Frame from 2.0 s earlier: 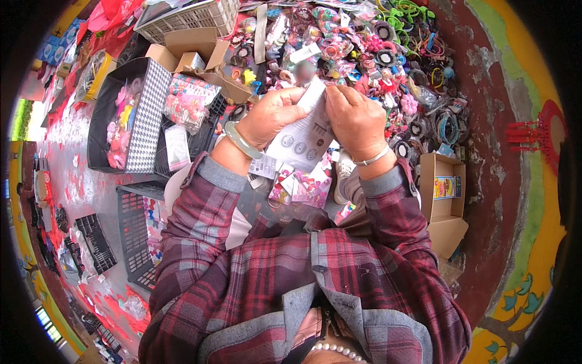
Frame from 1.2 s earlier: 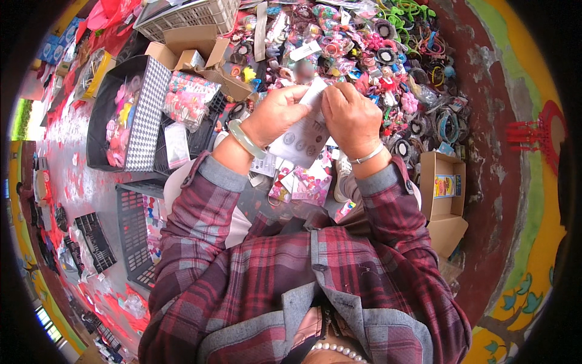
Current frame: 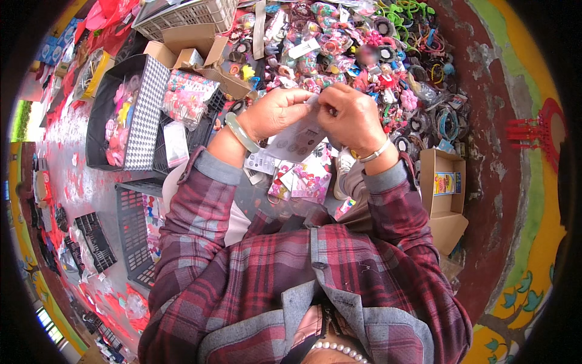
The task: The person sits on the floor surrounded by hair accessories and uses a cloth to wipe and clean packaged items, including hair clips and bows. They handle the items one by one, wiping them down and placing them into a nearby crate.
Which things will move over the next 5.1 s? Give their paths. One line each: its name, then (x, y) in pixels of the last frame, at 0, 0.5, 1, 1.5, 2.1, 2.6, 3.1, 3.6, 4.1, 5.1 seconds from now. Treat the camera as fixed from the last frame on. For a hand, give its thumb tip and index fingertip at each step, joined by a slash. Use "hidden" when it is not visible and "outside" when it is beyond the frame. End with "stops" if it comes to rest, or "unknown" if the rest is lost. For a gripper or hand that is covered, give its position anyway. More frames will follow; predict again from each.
packaged card of glitter hair bows: (298, 133) (295, 131) (302, 127) (300, 110) (301, 107) (301, 110) (302, 110) (304, 99) (305, 126) (296, 76)
gray-brown wiping cloth: (334, 143) (326, 138) (327, 137) (335, 127) (345, 131) (345, 134) (343, 131) (330, 131) (338, 150) (356, 138)
left hand: (309, 110)/(322, 103) (306, 97)/(311, 101) (305, 93)/(317, 92) (289, 80)/(304, 72) (276, 71)/(292, 63) (276, 71)/(291, 65) (280, 73)/(295, 68) (304, 88)/(301, 58) (304, 103)/(305, 98) (270, 82)/(271, 89)
right hand: (325, 106)/(328, 104) (321, 104)/(322, 98) (322, 98)/(323, 95) (336, 86)/(340, 77) (341, 84)/(333, 76) (342, 88)/(331, 80) (343, 81)/(335, 80) (324, 99)/(322, 96) (319, 118)/(318, 114) (344, 93)/(346, 79)

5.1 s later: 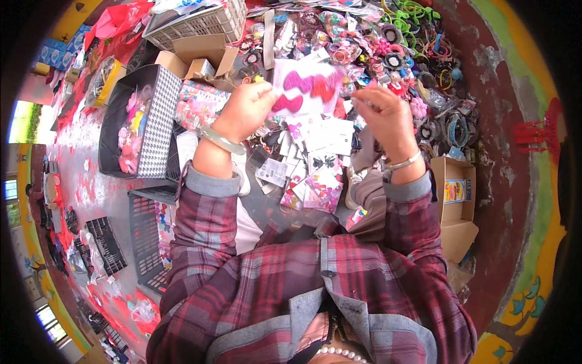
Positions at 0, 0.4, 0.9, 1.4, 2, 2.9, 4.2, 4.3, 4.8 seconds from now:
packaged card of glitter hair bows: (306, 89) (310, 143) (312, 124) (311, 124) (317, 120) (307, 85) (313, 88) (316, 87) (310, 87)
gray-brown wiping cloth: (366, 150) (351, 155) (351, 143) (347, 142) (347, 139) (351, 141) (336, 137) stops
left hand: (281, 96)/(282, 102) (300, 118)/(298, 127) (282, 94)/(294, 89) (283, 87)/(293, 88) (288, 87)/(297, 84) (289, 109)/(308, 101) (316, 115)/(318, 108) (317, 117)/(321, 110) (314, 117)/(314, 112)
right hand: (353, 106)/(355, 92) (332, 123)/(327, 118) (344, 103)/(341, 98) (343, 102)/(338, 98) (347, 101)/(341, 97) (340, 113)/(337, 108) (337, 118)/(335, 113) (337, 118)/(337, 113) (335, 114)/(334, 106)

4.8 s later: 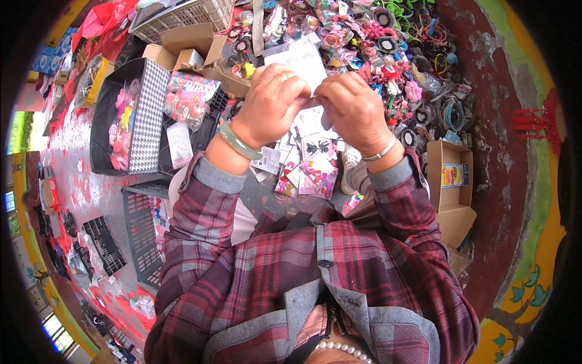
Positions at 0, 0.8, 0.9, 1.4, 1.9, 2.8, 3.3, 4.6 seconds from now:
packaged card of glitter hair bows: (299, 68) (312, 58) (314, 55) (305, 60) (310, 66) (302, 53) (295, 61) (300, 112)
gray-brown wiping cloth: (327, 120) (345, 131) (344, 131) (338, 130) (336, 132) (336, 126) (336, 134) (341, 138)
left hand: (305, 100)/(304, 95) (304, 98)/(307, 92) (305, 96)/(306, 88) (318, 114)/(324, 107) (320, 110)/(321, 100) (320, 116)/(320, 107) (269, 60)/(281, 61) (282, 69)/(291, 69)
right hand: (327, 96)/(326, 88) (338, 87)/(333, 97) (335, 88)/(332, 100) (328, 93)/(327, 108) (331, 87)/(328, 100) (332, 85)/(327, 90) (331, 87)/(325, 90) (316, 106)/(308, 104)

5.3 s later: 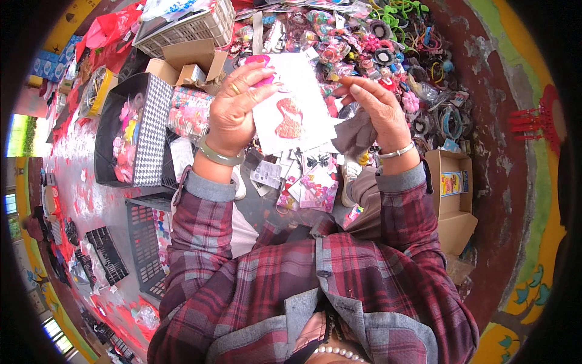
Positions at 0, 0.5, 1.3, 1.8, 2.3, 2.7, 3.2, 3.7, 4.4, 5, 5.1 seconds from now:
packaged card of glitter hair bows: (289, 102) (309, 109) (302, 91) (308, 100) (314, 99) (319, 100) (317, 121) (314, 113) (325, 124) (328, 126) (329, 126)
gray-brown wiping cloth: (355, 133) (347, 142) (334, 145) (355, 146) (361, 143) (358, 144) (370, 141) (354, 148) (360, 149) stops
left hand: (277, 101)/(283, 88) (271, 80)/(283, 76) (300, 103)/(304, 91) (284, 82)/(293, 75) (277, 90)/(279, 84) (287, 100)/(291, 90) (290, 104)/(299, 107) (297, 111)/(301, 104) (294, 102)/(305, 100) (317, 136)/(320, 111) (316, 137)/(319, 111)
right hand: (354, 90)/(342, 83) (324, 105)/(318, 101) (321, 106)/(315, 105) (338, 114)/(340, 115) (355, 100)/(351, 97) (355, 95)/(350, 88) (350, 105)/(346, 104) (349, 91)/(344, 90) (352, 103)/(347, 103) (346, 106)/(339, 109) (344, 108)/(337, 110)

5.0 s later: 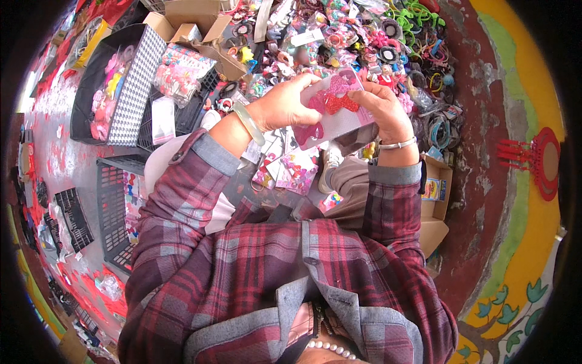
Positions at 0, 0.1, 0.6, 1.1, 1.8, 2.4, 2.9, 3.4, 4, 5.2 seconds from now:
packaged card of glitter hair bows: (330, 107) (331, 108) (327, 112) (323, 115) (315, 78) (324, 87) (330, 92) (325, 92) (320, 95) (313, 104)
gray-brown wiping cloth: (356, 139) (355, 140) (359, 139) (357, 139) (329, 136) (336, 130) (338, 128) (338, 129) (345, 130) (348, 132)
left hand: (317, 115)/(324, 91) (316, 116)/(323, 91) (319, 106)/(325, 99) (322, 101)/(324, 102) (308, 74)/(311, 77) (316, 92)/(311, 96) (320, 97)/(317, 99) (318, 93)/(320, 92) (315, 90)/(318, 83) (317, 89)/(321, 79)
right hand: (353, 92)/(345, 92) (352, 93)/(343, 94) (351, 96)/(347, 97) (354, 85)/(342, 90) (320, 82)/(332, 75) (327, 87)/(337, 84) (337, 78)/(341, 80) (334, 79)/(341, 78) (345, 87)/(339, 85) (339, 84)/(332, 90)

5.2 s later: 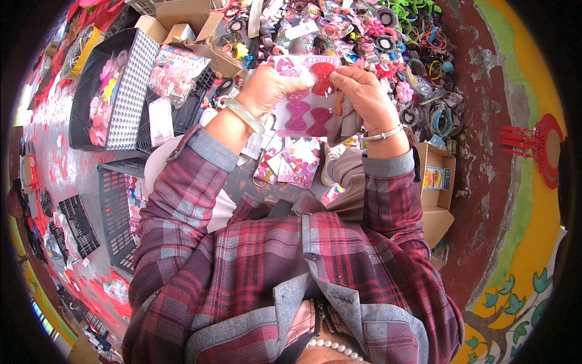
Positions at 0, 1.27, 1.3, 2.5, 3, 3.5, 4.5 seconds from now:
packaged card of glitter hair bows: (308, 96) (316, 94) (316, 94) (311, 91) (314, 87) (316, 89) (297, 56)
gray-brown wiping cloth: (346, 123) (356, 116) (355, 116) (344, 125) (344, 122) (345, 117) (331, 122)
left hand: (311, 80)/(315, 70) (288, 67)/(299, 62) (289, 68)/(300, 62) (304, 72)/(310, 69) (308, 77)/(313, 67) (310, 78)/(315, 73) (286, 60)/(294, 47)
right hand: (334, 74)/(327, 81) (357, 72)/(353, 76) (356, 73)/(353, 77) (335, 83)/(333, 83) (333, 82)/(330, 80) (337, 74)/(332, 71) (319, 86)/(316, 81)

